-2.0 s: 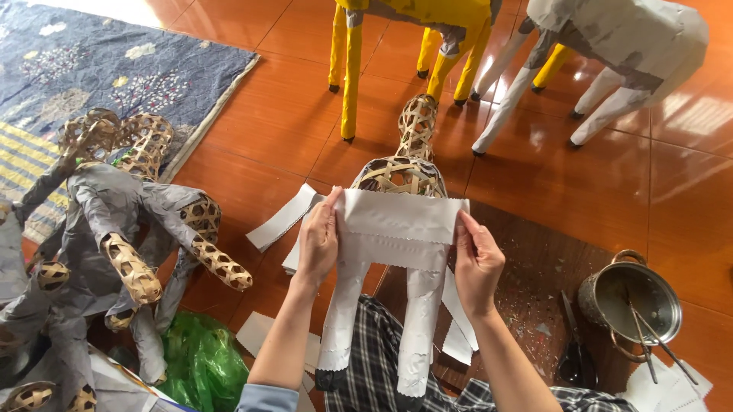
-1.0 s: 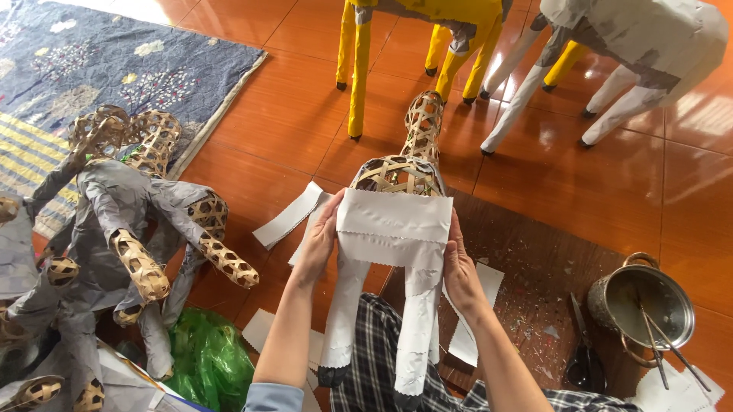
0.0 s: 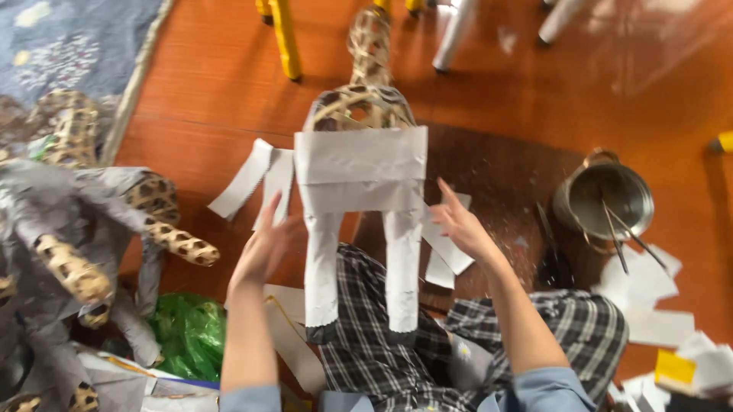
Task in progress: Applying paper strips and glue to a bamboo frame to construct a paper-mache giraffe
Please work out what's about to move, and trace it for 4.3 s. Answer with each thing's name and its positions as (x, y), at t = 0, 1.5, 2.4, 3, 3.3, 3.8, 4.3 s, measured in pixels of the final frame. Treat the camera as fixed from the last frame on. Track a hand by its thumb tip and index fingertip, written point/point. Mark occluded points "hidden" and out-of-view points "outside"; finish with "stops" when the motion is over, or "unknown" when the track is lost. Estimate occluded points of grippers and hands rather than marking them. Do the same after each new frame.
thin wooden glue brush: (613, 232) (648, 216) (535, 216) (459, 215) (482, 217) (464, 224) (478, 268)
left hand: (273, 206)/(278, 192) (441, 270)/(435, 248) (440, 213)/(445, 185) (433, 208)/(413, 178) (428, 195)/(400, 174) (432, 204)/(403, 182) (432, 306)/(431, 304)
right hand: (443, 214)/(441, 181) (596, 255)/(604, 231) (453, 257)/(448, 240) (452, 250)/(446, 236) (475, 249)/(468, 237) (476, 238)/(469, 234) (499, 268)/(494, 264)

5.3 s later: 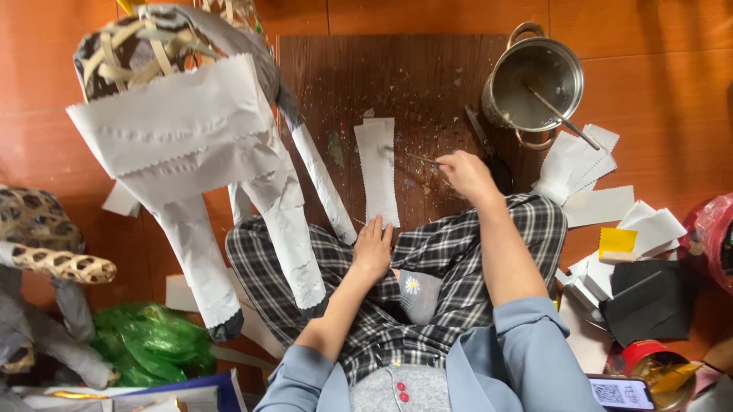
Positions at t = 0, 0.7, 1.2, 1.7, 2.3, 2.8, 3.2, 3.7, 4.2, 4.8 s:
white paper strip: (378, 172) (378, 172) (378, 172) (382, 172) (379, 171) (380, 165) (381, 165) (370, 156) (366, 241) (141, 79)
thin wooden glue brush: (417, 157) (408, 144) (497, 103) (557, 120) stops
left hand: (390, 248)/(390, 225) (388, 248)/(386, 223) (382, 239)/(388, 217) (376, 224)/(381, 206) (387, 235)/(383, 216) (384, 213)/(381, 214) (383, 213)/(387, 215) (376, 201)/(377, 197) (318, 306)/(313, 289) (7, 111)/outside
right hand: (442, 168)/(438, 165) (425, 164)/(422, 158) (484, 139)/(475, 136) (426, 178)/(404, 192) (414, 179)/(398, 198) (399, 197)/(398, 200) (393, 219)/(389, 212) (390, 225)/(393, 217) (392, 203)/(390, 201) (256, 49)/(235, 11)

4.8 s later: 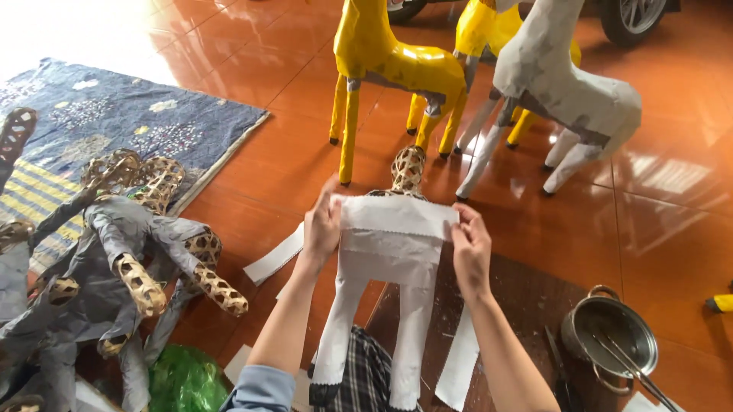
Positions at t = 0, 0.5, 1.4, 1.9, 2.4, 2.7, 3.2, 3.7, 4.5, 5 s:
white paper strip: (396, 215) (387, 222) (382, 223) (385, 223) (395, 227) stops
left hand: (341, 203)/(340, 175) (334, 209)/(342, 201) (336, 226)/(349, 212) (322, 232)/(330, 214) (296, 261)/(307, 245) (297, 340)/(323, 333) (429, 356)/(406, 331) (431, 361)/(412, 333) (338, 218)/(350, 198) unknown
right hand: (457, 226)/(455, 208) (443, 231)/(437, 216) (432, 243)/(425, 219) (435, 240)/(428, 217) (502, 296)/(510, 282) (575, 333)/(578, 327) (487, 262)/(477, 247) (448, 228)/(443, 231) (466, 236)/(460, 214) (438, 247)/(436, 223)

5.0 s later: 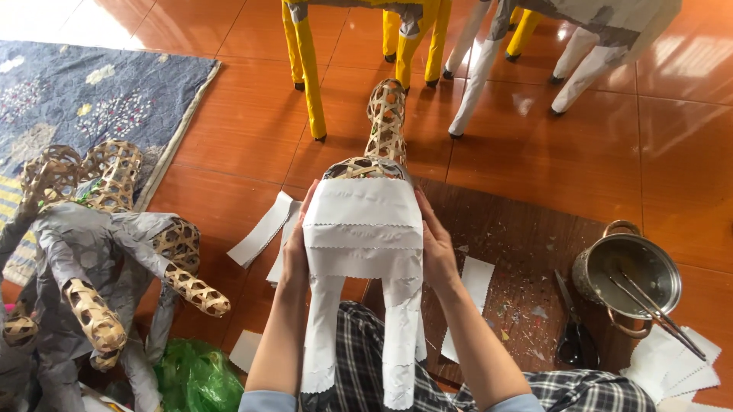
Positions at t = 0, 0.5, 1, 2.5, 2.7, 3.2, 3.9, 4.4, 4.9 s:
bamboo giraffe frame partly covered in white paper: (364, 220) (363, 217) (373, 221) (424, 163) (414, 157) (396, 169) (434, 180) stops
right hand: (418, 224)/(414, 193) (422, 218)/(414, 188) (447, 326)/(419, 286) (454, 263)/(456, 243) (452, 262)/(453, 239) (527, 329)/(538, 309) (546, 360)/(549, 373) (650, 347)/(630, 352) (630, 318)/(627, 317)

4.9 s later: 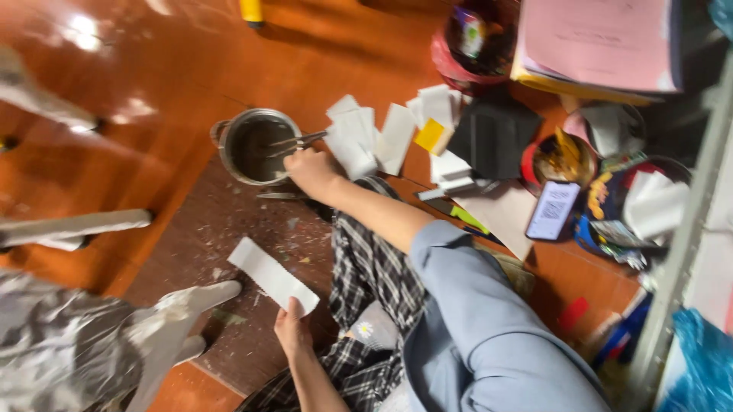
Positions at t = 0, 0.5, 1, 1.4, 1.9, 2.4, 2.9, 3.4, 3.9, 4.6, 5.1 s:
white paper strip: (273, 277) (273, 290) (282, 284) (284, 282) (283, 284) (291, 276) (291, 280) (290, 283) (284, 284) (256, 330) outside
thin wooden glue brush: (295, 147) (290, 157) (278, 197) (277, 208) (262, 288) (329, 321) (327, 316) (264, 272) (278, 259) (295, 173) (295, 173)
left hand: (291, 297)/(296, 298) (289, 307)/(294, 305) (295, 301)/(295, 299) (295, 303)/(299, 300) (303, 304)/(303, 301) (311, 304)/(319, 299) (307, 302)/(313, 296) (308, 308)/(311, 302) (305, 326)/(307, 307) (240, 369)/(235, 370) outside
right hand: (298, 166)/(297, 168) (296, 164)/(298, 164) (300, 220)/(297, 205) (293, 228)/(285, 234) (288, 297)/(272, 295) (363, 332)/(345, 326) (362, 330)/(348, 319) (291, 287)/(278, 280) (314, 273)/(295, 260) (282, 306)/(260, 315) (152, 341)/(160, 341)

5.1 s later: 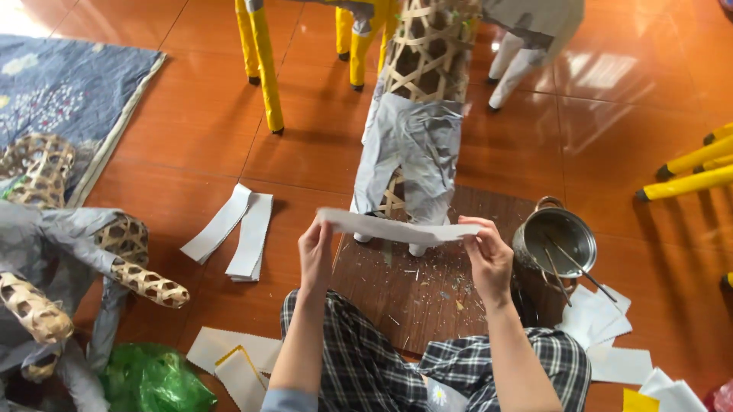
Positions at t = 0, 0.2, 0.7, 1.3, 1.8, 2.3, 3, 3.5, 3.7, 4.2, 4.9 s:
bamboo giraffe frame partly covered in white paper: (412, 143) (412, 143) (412, 143) (412, 143) (412, 143) (404, 154) (382, 162) (377, 162) (369, 161) (377, 159) (419, 162)
left hand: (330, 219)/(343, 223) (337, 194)/(353, 198) (342, 188)/(351, 197) (357, 177)/(366, 165) (355, 211)/(360, 178) (346, 231)/(333, 204) (442, 276)/(443, 252) (444, 244)/(446, 227) (434, 244)/(432, 234) (435, 250)/(430, 241) (388, 272)/(378, 250)
right hand: (463, 234)/(460, 238) (460, 223)/(446, 228) (453, 224)/(447, 225) (442, 211)/(442, 183) (444, 228)/(449, 191) (431, 245)/(437, 220) (421, 256)/(424, 235) (431, 233)/(429, 226) (426, 248)/(428, 234) (418, 257)/(423, 239) (419, 246)/(425, 219)

